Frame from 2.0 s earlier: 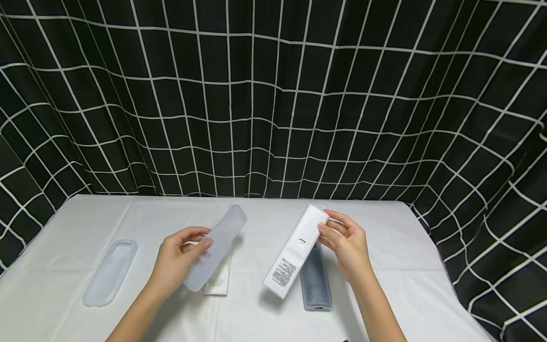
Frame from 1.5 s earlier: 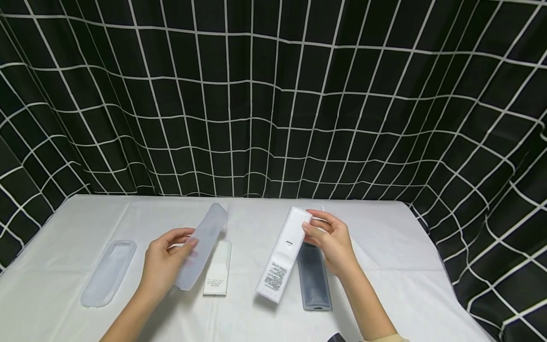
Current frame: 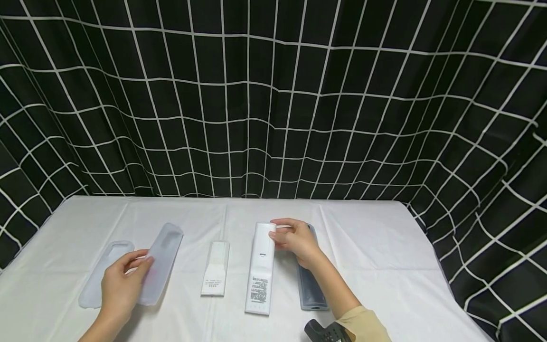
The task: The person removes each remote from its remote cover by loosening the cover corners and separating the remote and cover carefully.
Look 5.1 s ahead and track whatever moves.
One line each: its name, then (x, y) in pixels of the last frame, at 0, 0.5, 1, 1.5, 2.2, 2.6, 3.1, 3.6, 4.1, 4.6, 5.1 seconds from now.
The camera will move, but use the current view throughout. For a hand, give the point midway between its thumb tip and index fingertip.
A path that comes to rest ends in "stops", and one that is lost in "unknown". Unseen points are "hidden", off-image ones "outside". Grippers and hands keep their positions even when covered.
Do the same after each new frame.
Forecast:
long translucent silicone remote cover: (160, 263) (151, 267) (145, 272) (142, 275) stops
long white remote control: (261, 267) (260, 267) (256, 267) (255, 268) (256, 271) (251, 276) stops
left hand: (173, 247) (161, 254) (156, 258) (157, 261) (153, 260) (149, 258) (154, 255) (164, 249) (180, 244) (200, 239) (214, 235)
right hand: (283, 223) (280, 224) (276, 224) (275, 226) (276, 228) (276, 227) (278, 226) (282, 222) (290, 218) (299, 214) (306, 212)

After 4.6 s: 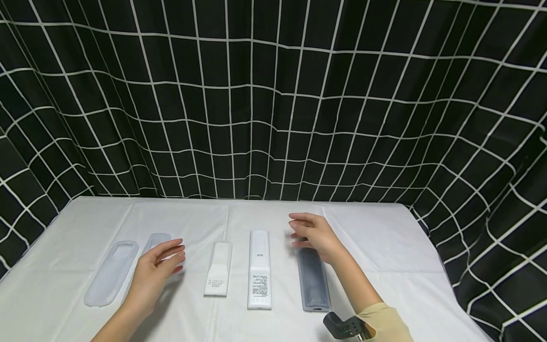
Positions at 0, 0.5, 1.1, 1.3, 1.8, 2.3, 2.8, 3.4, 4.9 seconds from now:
left hand: (203, 240) (217, 235) (242, 228) (247, 229) (260, 228) (277, 230) (291, 228) (304, 227) (312, 229)
right hand: (301, 216) (308, 214) (313, 213) (315, 213) (320, 213) (324, 214) (325, 217) (324, 221) (325, 223)

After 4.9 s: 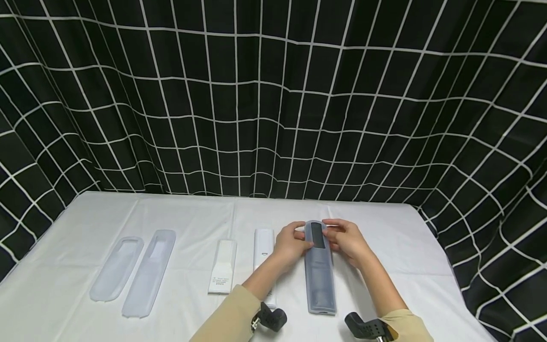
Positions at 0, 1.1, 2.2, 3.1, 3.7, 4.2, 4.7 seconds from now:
left hand: (317, 228) (323, 223) (325, 220) (331, 219) (331, 218) (331, 218) (329, 222)
right hand: (331, 222) (336, 216) (340, 215) (342, 220) (342, 219) (343, 220) (342, 225)

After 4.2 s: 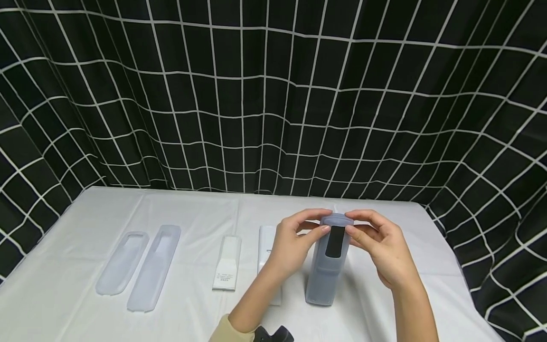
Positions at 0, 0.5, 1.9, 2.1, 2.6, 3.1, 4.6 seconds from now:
left hand: (337, 215) (335, 219) (333, 227) (333, 226) (332, 224) (332, 223) (331, 220)
right hand: (349, 218) (349, 223) (353, 229) (354, 229) (352, 226) (352, 225) (351, 222)

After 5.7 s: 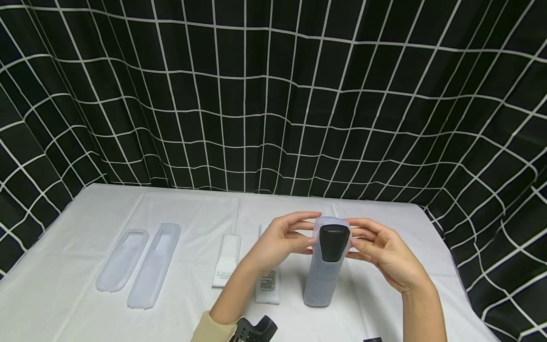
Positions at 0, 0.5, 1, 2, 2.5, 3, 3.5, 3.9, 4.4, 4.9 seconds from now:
right hand: (350, 226) (351, 240) (352, 244) (350, 245) (353, 243) (358, 229) (357, 225) (353, 226) (352, 226) (355, 221)

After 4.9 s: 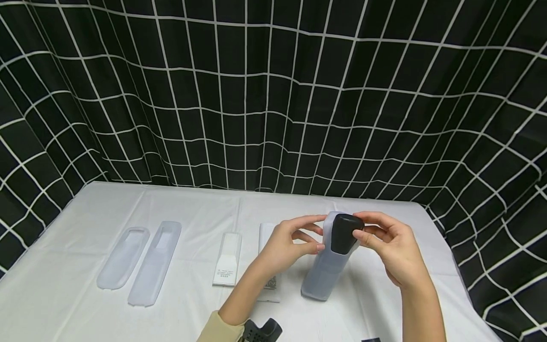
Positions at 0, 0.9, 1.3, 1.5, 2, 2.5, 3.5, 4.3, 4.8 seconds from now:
black remote control: (332, 256) (338, 242) (341, 236) (343, 234) (345, 227) (343, 222) (338, 221) (335, 229) (334, 228)
translucent silicone cover for black remote: (329, 260) (333, 246) (335, 238) (336, 237) (337, 229) (336, 224) (331, 222) (327, 230) (327, 229)
left hand: (332, 226) (334, 232) (331, 231) (329, 231) (325, 228) (322, 225) (317, 221) (312, 225) (309, 224)
right hand: (356, 220) (372, 207) (378, 206) (381, 206) (388, 206) (388, 207) (384, 208) (371, 220) (372, 219)

